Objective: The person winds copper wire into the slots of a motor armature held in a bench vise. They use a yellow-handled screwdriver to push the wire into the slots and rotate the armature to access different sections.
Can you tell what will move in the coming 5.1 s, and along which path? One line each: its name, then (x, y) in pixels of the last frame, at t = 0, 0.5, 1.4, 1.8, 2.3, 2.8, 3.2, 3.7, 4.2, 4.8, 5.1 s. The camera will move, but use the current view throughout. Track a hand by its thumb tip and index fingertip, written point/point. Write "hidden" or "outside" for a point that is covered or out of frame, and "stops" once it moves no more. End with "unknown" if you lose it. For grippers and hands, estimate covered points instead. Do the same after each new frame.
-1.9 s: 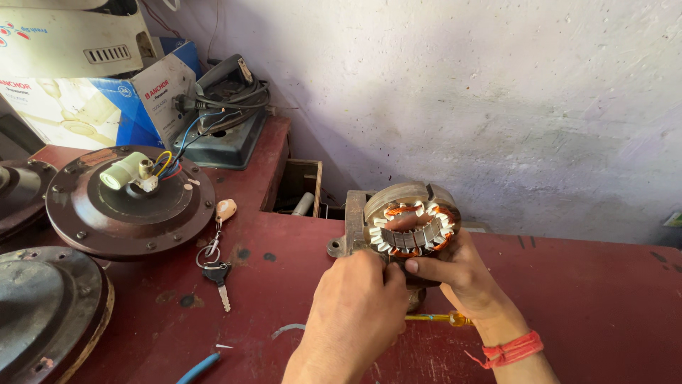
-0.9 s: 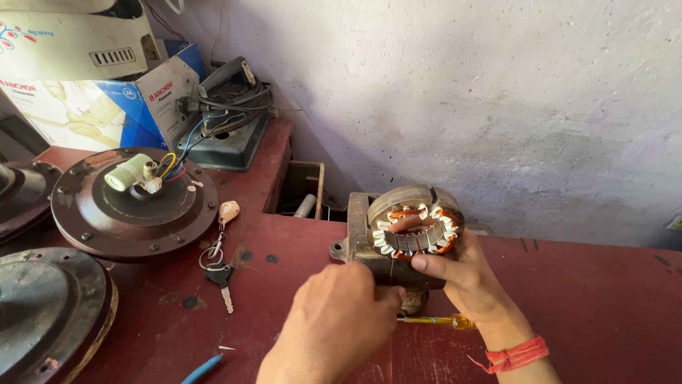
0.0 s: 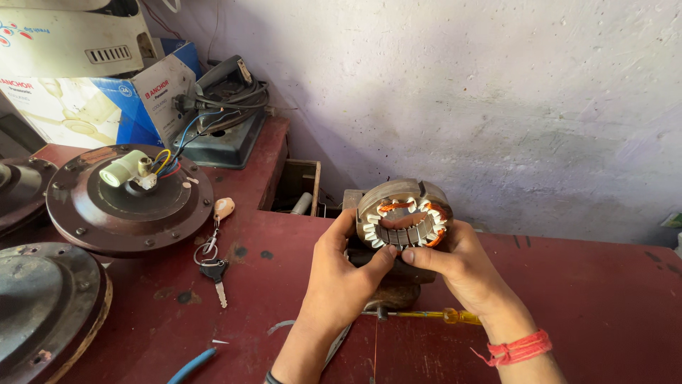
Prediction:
thin copper wire: (376, 336) (377, 334) (378, 335) (379, 336) (379, 353) (382, 336) (383, 264) (389, 276) (394, 288) (429, 320) (410, 320)
left hand: (394, 248)/(385, 221) (392, 250)/(380, 223) (395, 255)/(382, 228) (393, 250)/(383, 224) (399, 258)/(375, 225) (397, 257)/(366, 225) (400, 264)/(387, 225) (386, 251)/(386, 229) (391, 251)/(383, 226) (399, 258)/(388, 224) (405, 262)/(387, 232)
right hand: (405, 256)/(391, 228) (407, 258)/(396, 227) (414, 255)/(406, 221) (429, 265)/(415, 223) (410, 369)/(378, 342) (410, 356)/(398, 342) (465, 305)/(450, 281) (369, 316)/(371, 310) (399, 365)/(409, 360) (422, 274)/(412, 247) (408, 266)/(391, 220)

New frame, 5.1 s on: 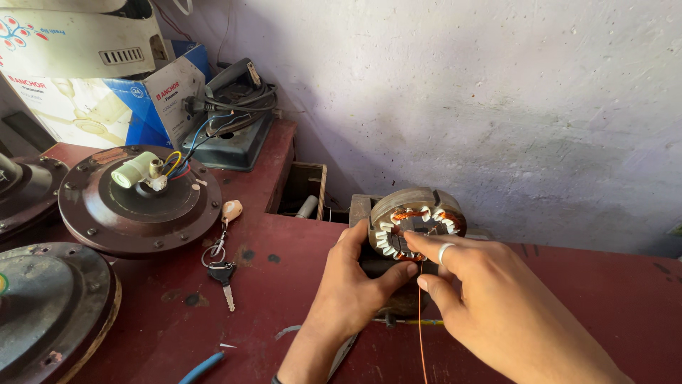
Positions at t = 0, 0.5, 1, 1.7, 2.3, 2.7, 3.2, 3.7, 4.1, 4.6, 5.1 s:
thin copper wire: (420, 325) (433, 325) (408, 324) (416, 345) (461, 338) (444, 341) (449, 360) (434, 341) stops
left hand: (415, 267)/(397, 236) (419, 265)/(389, 226) (417, 263)/(389, 226) (421, 264)/(391, 232) (419, 263)/(386, 232) (411, 267)/(387, 234) (400, 248)/(392, 229) (409, 245)/(392, 236) (399, 248)/(393, 233) (381, 270)/(386, 217) (402, 253)/(393, 225)
right hand: (419, 271)/(402, 224) (447, 295)/(444, 249) (435, 295)/(415, 247) (409, 307)/(419, 318) (434, 278)/(439, 271) (408, 248)/(415, 238) (417, 263)/(411, 246) (414, 282)/(422, 264) (417, 272)/(419, 272) (406, 273)/(402, 263) (413, 269)/(412, 265)

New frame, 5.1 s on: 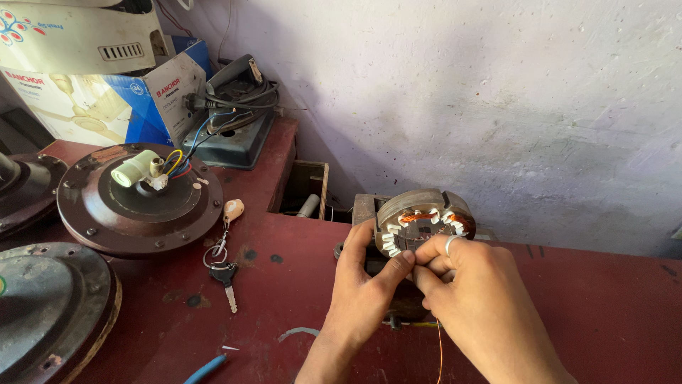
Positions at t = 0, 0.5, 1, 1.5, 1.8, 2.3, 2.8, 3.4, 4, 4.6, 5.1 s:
thin copper wire: (440, 341) (425, 326) (420, 329) (419, 338) (422, 346) (418, 354) (401, 274) (399, 267) (402, 274) (405, 306) (406, 342)
left hand: (409, 254)/(398, 225) (410, 260)/(400, 232) (409, 263)/(395, 233) (415, 266)/(378, 215) (412, 276)/(371, 286) (418, 281)/(399, 299) (397, 294)/(384, 307) (404, 275)/(387, 289) (401, 296)/(388, 310) (414, 347)/(377, 329) (420, 257)/(404, 215)
right hand: (419, 271)/(418, 266) (472, 266)/(482, 255) (481, 202)/(426, 223) (445, 256)/(415, 230) (419, 270)/(410, 234) (418, 270)/(409, 235) (422, 272)/(411, 236) (418, 270)/(410, 236) (422, 270)/(409, 235) (431, 271)/(408, 234) (433, 259)/(419, 226)

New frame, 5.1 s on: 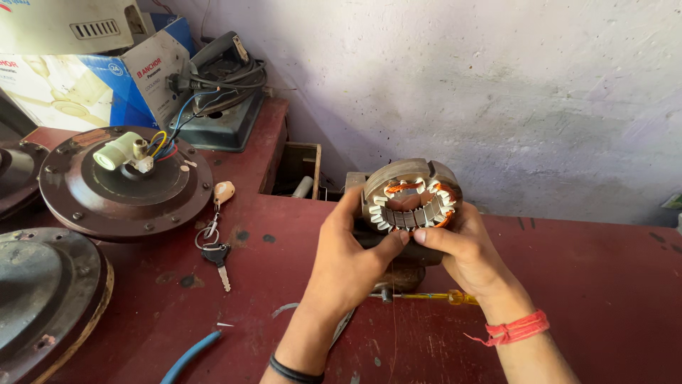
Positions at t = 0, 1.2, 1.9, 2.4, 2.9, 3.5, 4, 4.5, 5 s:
thin copper wire: (394, 315) (392, 318) (396, 341) (400, 344) (397, 338) (396, 332) (397, 340) (374, 337) (425, 287)
left hand: (407, 232)/(390, 191) (409, 238)/(393, 206) (407, 239)/(397, 211) (406, 238)/(391, 207) (406, 237)/(395, 204) (405, 237)/(397, 206) (406, 237)/(397, 204) (404, 239)/(397, 206) (405, 237)/(397, 210)
right hand: (421, 234)/(407, 203) (421, 231)/(407, 207) (424, 234)/(412, 210) (423, 238)/(411, 208) (415, 238)/(405, 211) (417, 239)/(409, 211) (438, 372)/(389, 321) outside (444, 299)/(430, 276)

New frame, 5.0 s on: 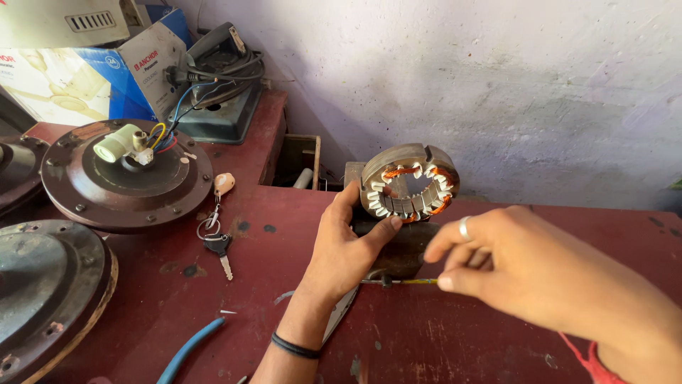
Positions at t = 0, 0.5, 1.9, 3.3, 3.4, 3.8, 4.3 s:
thin copper wire: (418, 267) (402, 277) (382, 294) (387, 294) (386, 293) (386, 296) (382, 298)
right hand: (435, 277)/(422, 256) (421, 346)/(411, 338) (432, 232)/(416, 206) (419, 222)/(402, 179) (417, 222)/(402, 177) (408, 223)/(397, 173) (411, 229)/(395, 179)

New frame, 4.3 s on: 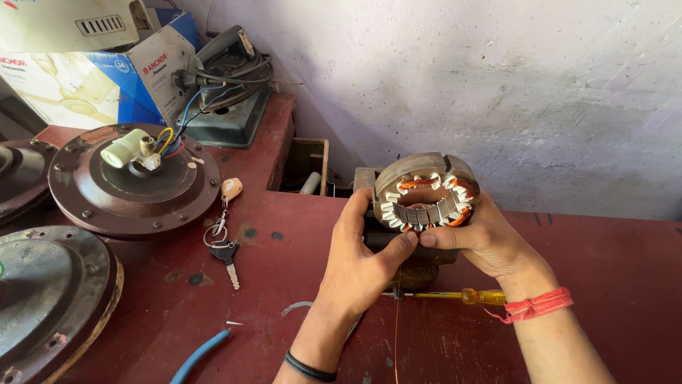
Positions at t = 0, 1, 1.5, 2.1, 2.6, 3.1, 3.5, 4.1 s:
thin copper wire: (396, 315) (401, 332) (403, 339) (389, 336) outside (397, 252) (400, 249) (401, 241)
left hand: (414, 236)/(393, 197) (409, 239)/(393, 255) (410, 232)/(394, 261) (399, 248)/(388, 261) (398, 264)/(383, 273) (391, 281)/(382, 287) (390, 288)/(384, 294) (420, 272)/(391, 276)
right hand: (427, 242)/(409, 188) (425, 248)/(416, 204) (428, 245)/(415, 208) (424, 244)/(411, 201) (423, 248)/(408, 202) (422, 250)/(408, 204) (425, 242)/(409, 199) (418, 241)/(412, 205)

